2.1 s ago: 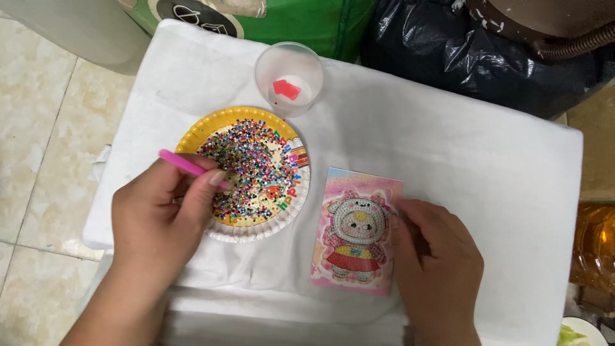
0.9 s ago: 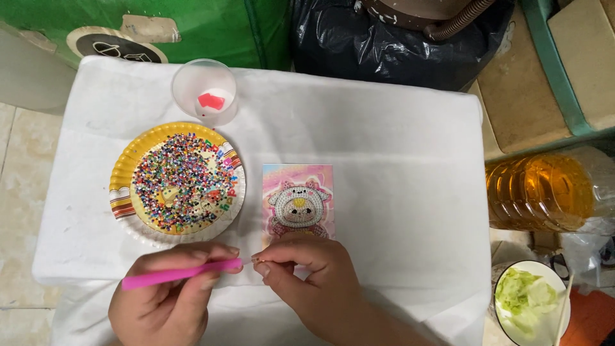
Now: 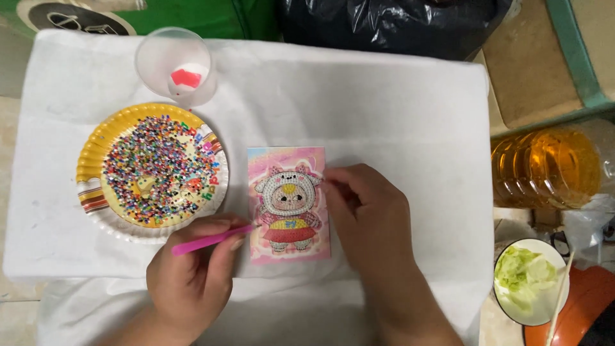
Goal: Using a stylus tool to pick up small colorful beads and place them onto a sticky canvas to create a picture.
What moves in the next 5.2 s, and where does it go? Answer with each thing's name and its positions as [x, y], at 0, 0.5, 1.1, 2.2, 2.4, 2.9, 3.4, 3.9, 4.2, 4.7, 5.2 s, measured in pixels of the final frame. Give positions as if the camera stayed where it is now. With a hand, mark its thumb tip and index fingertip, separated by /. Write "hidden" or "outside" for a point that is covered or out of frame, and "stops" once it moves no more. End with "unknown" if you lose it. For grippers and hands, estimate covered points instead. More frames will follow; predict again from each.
pink stylus pen: [216, 238] [226, 228] [230, 224] [34, 155] [72, 149] [165, 172] [68, 171] [112, 165] [111, 164] [220, 237] [232, 232]
left hand: [232, 238]/[224, 228] [243, 227]/[233, 219] [249, 225]/[237, 214] [57, 153]/[43, 148] [84, 145]/[92, 145] [163, 185]/[183, 174] [71, 163]/[85, 162] [118, 161]/[125, 165] [115, 163]/[122, 160] [225, 241]/[229, 223] [240, 237]/[241, 219]

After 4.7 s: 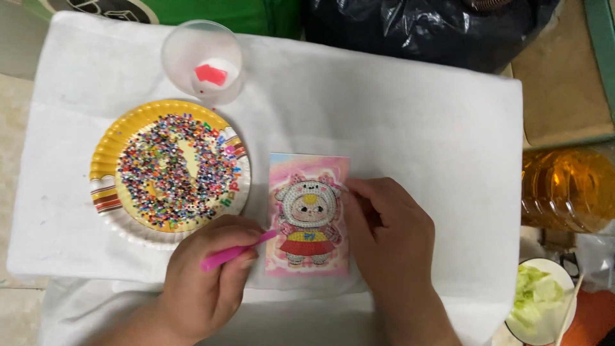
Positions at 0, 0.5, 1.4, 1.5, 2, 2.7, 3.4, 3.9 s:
pink stylus pen: [240, 250] [252, 245] [5, 170] [38, 162] [54, 149] [60, 146] [100, 149] [132, 152]
left hand: [246, 255]/[251, 236] [260, 251]/[262, 231] outside/[7, 165] [38, 156]/[47, 152] [52, 139]/[72, 143] [62, 139]/[86, 146] [116, 145]/[113, 138] [142, 152]/[142, 141]

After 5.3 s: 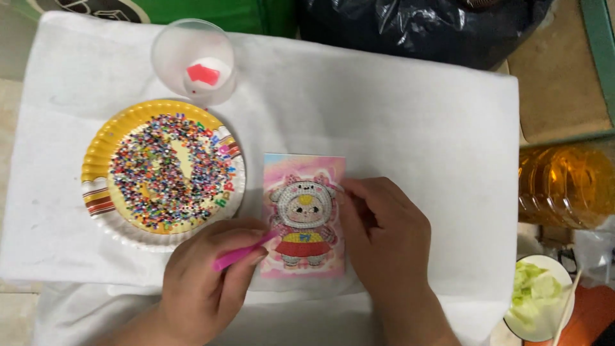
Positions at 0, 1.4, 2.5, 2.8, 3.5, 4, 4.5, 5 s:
pink stylus pen: [248, 249] [12, 174] [54, 174] [52, 177] [99, 185] [126, 194] [80, 168] [80, 173]
left hand: [258, 255]/[257, 236] [21, 164]/[16, 156] [81, 177]/[77, 172] [81, 180]/[75, 176] [116, 184]/[116, 185] [131, 193]/[136, 190] [76, 161]/[83, 162] [97, 171]/[81, 165]

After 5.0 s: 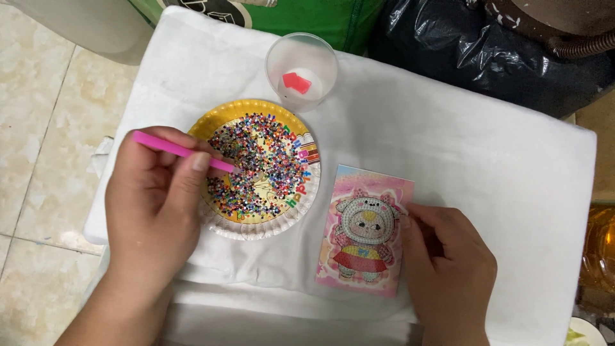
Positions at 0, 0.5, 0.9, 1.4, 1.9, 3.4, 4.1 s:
pink stylus pen: [188, 154] [202, 155] [207, 157] [201, 162] [202, 158] [319, 240] [164, 160]
left hand: [201, 154]/[191, 148] [214, 157]/[207, 149] [219, 159]/[211, 150] [214, 161]/[208, 156] [215, 158]/[207, 150] [330, 247]/[325, 230] [189, 159]/[159, 144]

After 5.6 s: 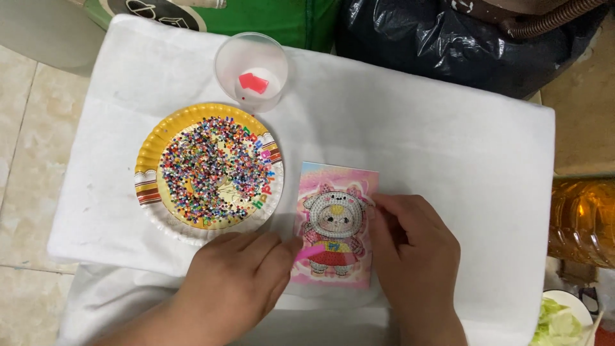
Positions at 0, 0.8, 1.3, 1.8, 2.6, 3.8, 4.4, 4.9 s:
pink stylus pen: [302, 255] [276, 263] [261, 257] [304, 249] [136, 175] [273, 252] [293, 250] [292, 251]
left hand: [293, 252]/[284, 260] [264, 268]/[278, 249] [255, 247]/[266, 236] [274, 234]/[277, 249] [162, 155]/[190, 160] [303, 254]/[306, 236] [312, 255]/[309, 242] [312, 256]/[310, 241]

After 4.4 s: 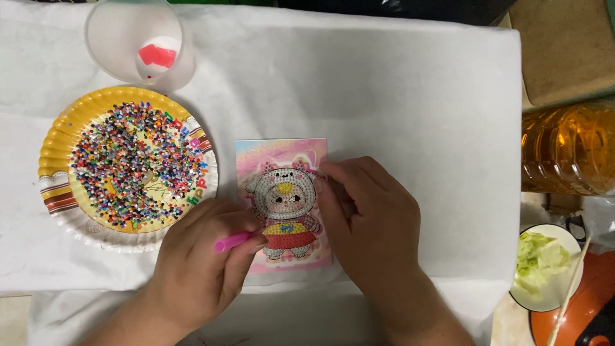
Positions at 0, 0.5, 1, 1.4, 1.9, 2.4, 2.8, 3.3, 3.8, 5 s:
pink stylus pen: [237, 239] [238, 240] outside outside [48, 155] [42, 155] [49, 157] [50, 156] [39, 158] [213, 258]
left hand: [258, 242]/[255, 227] [262, 242]/[259, 225] outside [14, 151]/[9, 143] [74, 153]/[82, 147] [66, 155]/[67, 153] [74, 154]/[76, 158] [71, 154]/[77, 156] [63, 154]/[65, 156] [236, 254]/[237, 238]
right hand: [325, 182]/[318, 176] [324, 181]/[320, 175] [325, 186]/[321, 174] [331, 186]/[324, 173] [335, 186]/[325, 172] [336, 187]/[323, 173] [333, 186]/[324, 172] [334, 187]/[324, 173] [332, 186]/[322, 172] [324, 184]/[319, 178]

